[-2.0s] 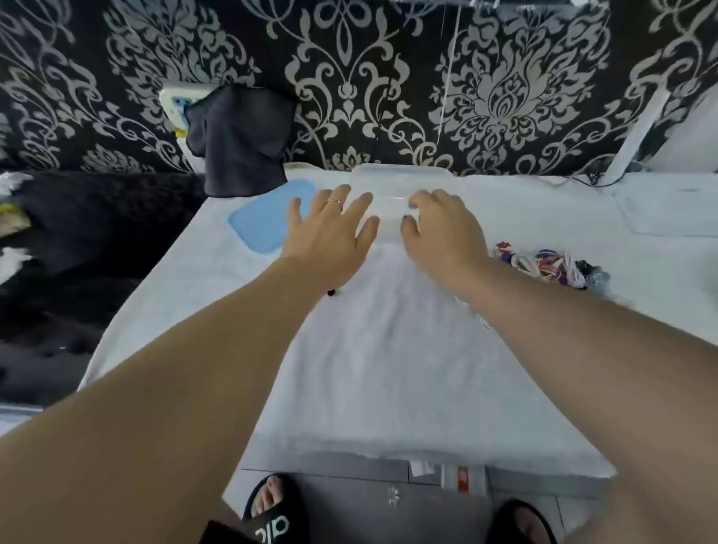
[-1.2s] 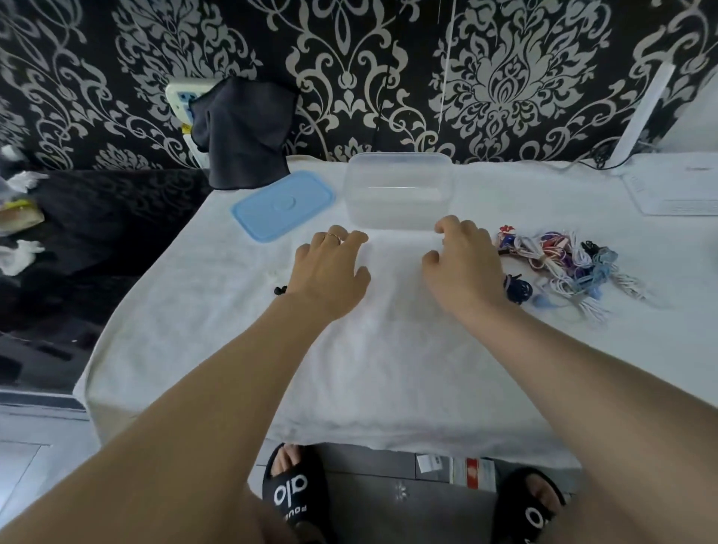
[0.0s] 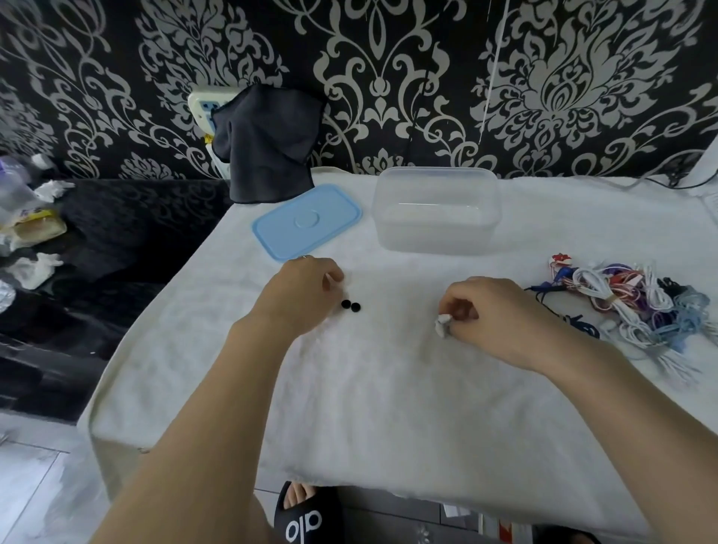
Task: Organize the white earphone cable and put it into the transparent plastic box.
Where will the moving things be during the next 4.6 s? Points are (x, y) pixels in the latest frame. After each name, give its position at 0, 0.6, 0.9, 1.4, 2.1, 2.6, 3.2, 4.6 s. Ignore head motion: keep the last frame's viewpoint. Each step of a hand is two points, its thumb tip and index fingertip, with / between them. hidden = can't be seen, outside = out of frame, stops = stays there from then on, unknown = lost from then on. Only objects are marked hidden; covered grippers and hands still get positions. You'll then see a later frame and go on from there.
white earphone cable: (443, 325) (431, 311) (406, 306) (408, 314) (413, 313) (435, 313) (440, 315) (441, 311)
white ear tip: hidden hidden hidden hidden hidden (394, 270) (400, 267) (408, 255)
left hand: (329, 284)/(341, 278) (309, 272)/(330, 274) (322, 309)/(324, 303) (327, 301)/(329, 299) (366, 294)/(383, 292) (390, 274)/(390, 270) (391, 271)/(395, 272) (398, 260)/(411, 252)
right hand: (446, 322)/(443, 321) (434, 299)/(428, 301) (400, 295)/(395, 296) (396, 292)/(389, 290) (399, 283)/(391, 275) (423, 268)/(406, 261) (419, 266)/(410, 263) (422, 257)/(422, 257)

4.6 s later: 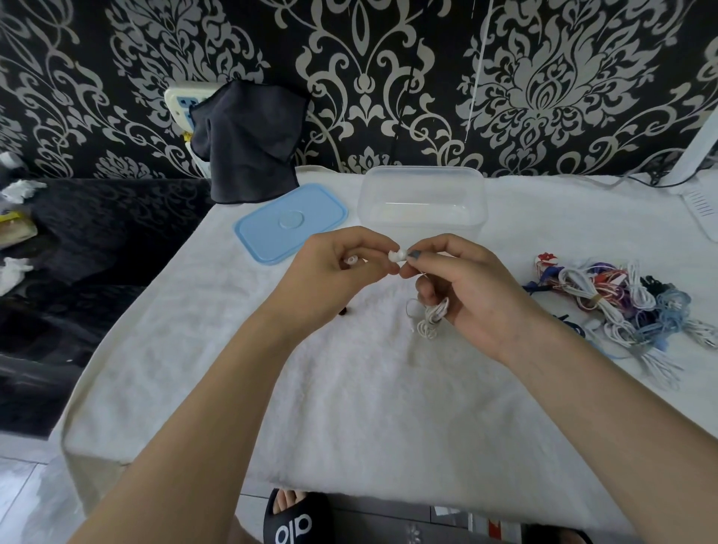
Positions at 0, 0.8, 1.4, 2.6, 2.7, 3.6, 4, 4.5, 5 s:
white earphone cable: (429, 314) (430, 318) (423, 320) (428, 308) (428, 309) (415, 315) (413, 325) (423, 320) (425, 320)
white ear tip: (394, 257) (397, 256) (398, 248) (419, 236) (420, 236) hidden hidden hidden hidden
white ear tip: (351, 260) (351, 254) (352, 248) hidden hidden hidden hidden hidden (390, 259)
left hand: (384, 262)/(397, 254) (390, 257)/(397, 254) (389, 248)/(394, 247) (400, 306)/(419, 305) (409, 311)/(418, 316) (389, 271)/(399, 281) (399, 283)/(398, 263) (368, 265)/(379, 263) (388, 266)/(383, 261)
right hand: (408, 259)/(408, 259) (407, 262)/(409, 261) (407, 257)/(408, 258) (423, 246)/(414, 234) (423, 246)/(414, 231) (397, 261)/(394, 266) (395, 270)/(392, 266) (404, 265)/(401, 262) (401, 261)/(402, 261)

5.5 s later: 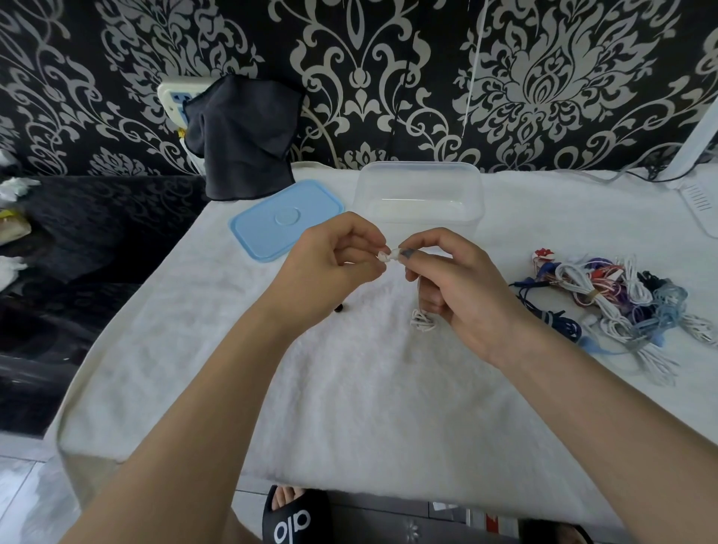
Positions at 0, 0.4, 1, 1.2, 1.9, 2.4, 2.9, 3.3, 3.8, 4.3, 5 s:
white earphone cable: (421, 317) (421, 317) (416, 317) (414, 318) (411, 323) (396, 324) (396, 324) (395, 324) (394, 321) (392, 319) (392, 315)
white ear tip: (383, 257) (387, 256) (394, 252) (395, 255) (400, 253) (397, 253) (399, 253) (396, 256) (393, 256) (390, 253) (399, 249)
left hand: (376, 270)/(379, 249) (378, 267)/(379, 245) (388, 259)/(390, 248) (391, 259)/(395, 249) (392, 257)/(393, 250) (391, 263)/(392, 251) (393, 260)/(391, 251) (389, 257)/(389, 253) (392, 261)/(388, 253) (394, 268)/(379, 252) (390, 250)/(388, 250)
right hand: (403, 255)/(403, 256) (405, 255)/(403, 255) (401, 254)/(399, 256) (402, 254)/(405, 257) (405, 252)/(399, 254) (396, 255)/(396, 261) (396, 255)/(397, 263) (396, 257)/(390, 262) (391, 253)/(391, 261) (394, 248)/(391, 257) (401, 243)/(400, 252)

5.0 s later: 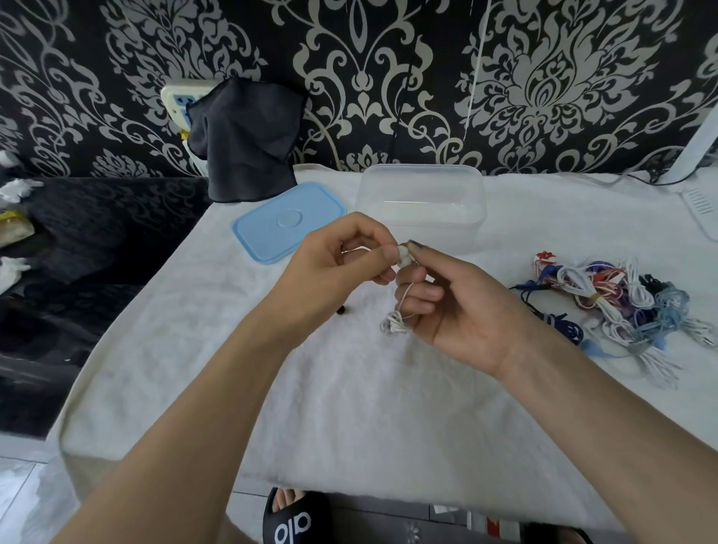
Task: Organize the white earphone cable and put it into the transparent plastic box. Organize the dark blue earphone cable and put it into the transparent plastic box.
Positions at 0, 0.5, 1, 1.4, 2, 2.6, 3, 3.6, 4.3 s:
white earphone cable: (395, 319) (408, 309) (406, 296) (411, 292) (408, 161) (371, 222) (376, 217) (383, 210) (383, 210)
dark blue earphone cable: (556, 324) (556, 324) (556, 324) (556, 324) (556, 324) (556, 324) (556, 324) (524, 304) (427, 308)
left hand: (392, 254)/(390, 253) (380, 241)/(394, 257) (391, 295)/(395, 290) (384, 276)/(398, 279) (361, 205)/(365, 173) (381, 224)/(383, 222) (384, 226)/(376, 217) (438, 292)/(433, 288) (402, 300)/(414, 274)
right hand: (404, 246)/(402, 256) (411, 241)/(408, 247) (415, 275)/(409, 280) (399, 306)/(393, 270) (401, 156)/(400, 151) (390, 198)/(384, 204) (408, 195)/(395, 201) (524, 313)/(495, 284) (433, 284)/(417, 266)

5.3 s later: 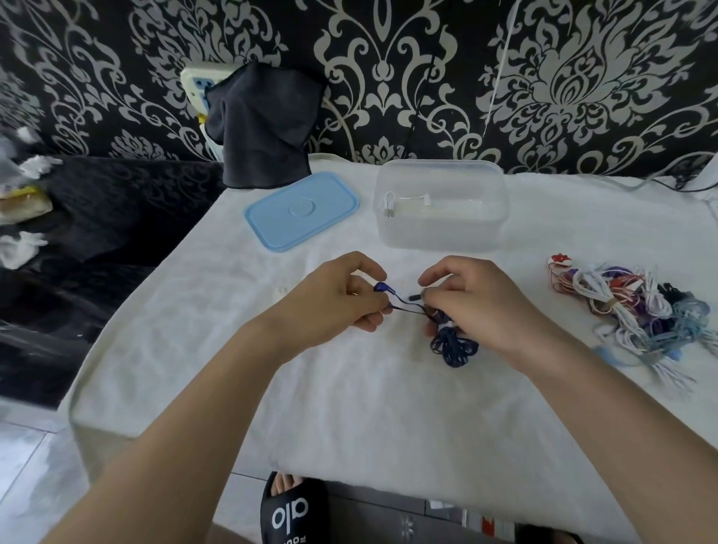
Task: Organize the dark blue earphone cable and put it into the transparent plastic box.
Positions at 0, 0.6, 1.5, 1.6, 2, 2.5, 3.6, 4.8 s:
dark blue earphone cable: (448, 334) (442, 342) (432, 340) (432, 340) (435, 337) (436, 338) (424, 343) (416, 333)
black ear tip: hidden hidden (348, 300) (349, 296) (384, 290) (389, 281) (399, 286) (399, 255)
left hand: (382, 296)/(387, 284) (385, 291)/(397, 284) (343, 304)/(349, 301) (344, 298)/(350, 295) (380, 295)/(384, 291) (385, 293)/(386, 282) (387, 297)/(386, 291) (392, 263)/(393, 259)
right hand: (432, 294)/(421, 285) (401, 297)/(401, 285) (409, 287)/(390, 284) (412, 285)/(395, 285) (409, 278)/(395, 277) (409, 278)/(406, 280) (409, 284)/(404, 297) (408, 261)/(399, 265)

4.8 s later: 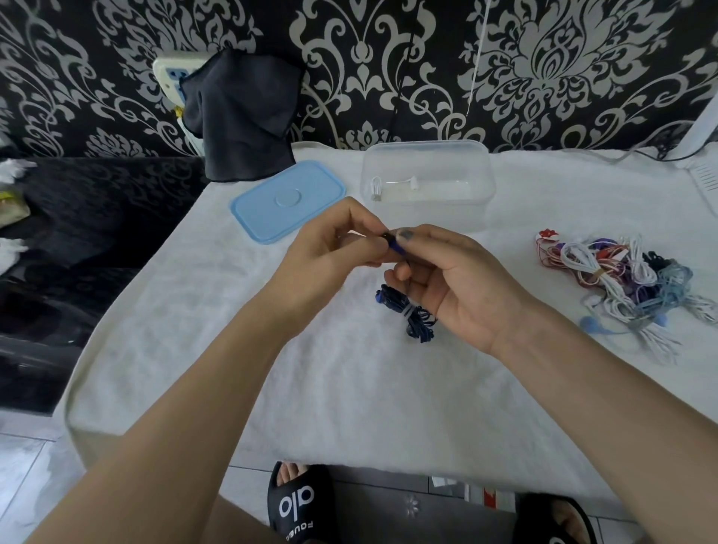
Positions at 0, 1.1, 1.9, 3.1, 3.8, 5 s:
black ear tip: (388, 238) hidden (385, 249) (392, 251) (387, 249) (394, 253)
left hand: (381, 247)/(382, 242) (382, 239)/(383, 243) (383, 259)/(383, 243) (379, 249)/(384, 253) (381, 252)/(387, 244) (393, 260)/(392, 254)
right hand: (398, 243)/(389, 248) (400, 232)/(404, 247) (415, 229)/(407, 257) (418, 225)/(399, 252) (400, 260)/(387, 249) (406, 256)/(392, 252)

